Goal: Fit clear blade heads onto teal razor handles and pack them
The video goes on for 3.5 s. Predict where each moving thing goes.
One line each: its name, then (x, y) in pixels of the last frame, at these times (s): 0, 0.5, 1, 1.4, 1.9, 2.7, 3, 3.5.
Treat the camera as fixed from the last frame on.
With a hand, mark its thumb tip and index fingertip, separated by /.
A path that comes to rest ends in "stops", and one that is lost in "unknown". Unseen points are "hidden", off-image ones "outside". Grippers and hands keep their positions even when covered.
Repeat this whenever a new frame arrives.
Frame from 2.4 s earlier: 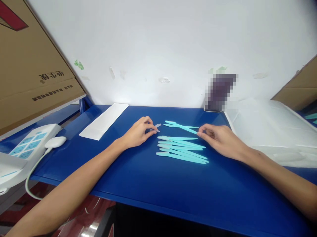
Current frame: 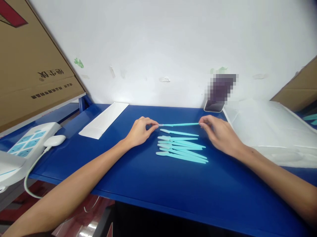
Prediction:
clear blade head: (161, 125) (165, 131) hidden hidden hidden hidden hidden hidden
teal razor handle: (181, 124) (180, 130) (179, 132) hidden hidden hidden hidden hidden
bunch of teal razors: (182, 149) (182, 149) (182, 149) (179, 146) (176, 145) (203, 116) (205, 119) (203, 122)
white padded pouch: (104, 120) (104, 120) (104, 120) (104, 120) (105, 120) (113, 103) (132, 105) (145, 110)
left hand: (158, 126)/(160, 127) (164, 132)/(165, 131) (156, 126)/(161, 125) (139, 118)/(141, 117) (117, 113)/(107, 107) (103, 86)/(120, 95) (127, 87)/(134, 94) (139, 98)/(146, 100)
right hand: (201, 124)/(200, 126) (195, 130)/(194, 132) (188, 141)/(185, 127) (176, 156)/(175, 140) (176, 149)/(173, 145) (188, 110)/(192, 118) (185, 114)/(196, 121) (184, 120)/(191, 130)

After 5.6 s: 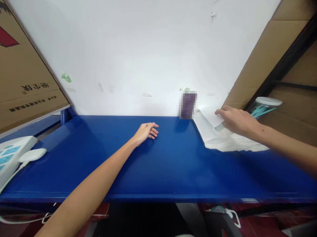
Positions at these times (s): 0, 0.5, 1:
left hand: (155, 123)/(159, 128) (154, 130)/(155, 134) (150, 128)/(150, 131)

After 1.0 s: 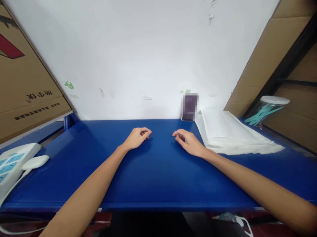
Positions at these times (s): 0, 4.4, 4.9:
white padded pouch: (215, 124) (158, 142) (161, 147)
left hand: (152, 131)/(152, 134) (124, 126)/(119, 132) (125, 135)/(120, 141)
right hand: (176, 136)/(173, 137) (174, 141)/(176, 144) unknown

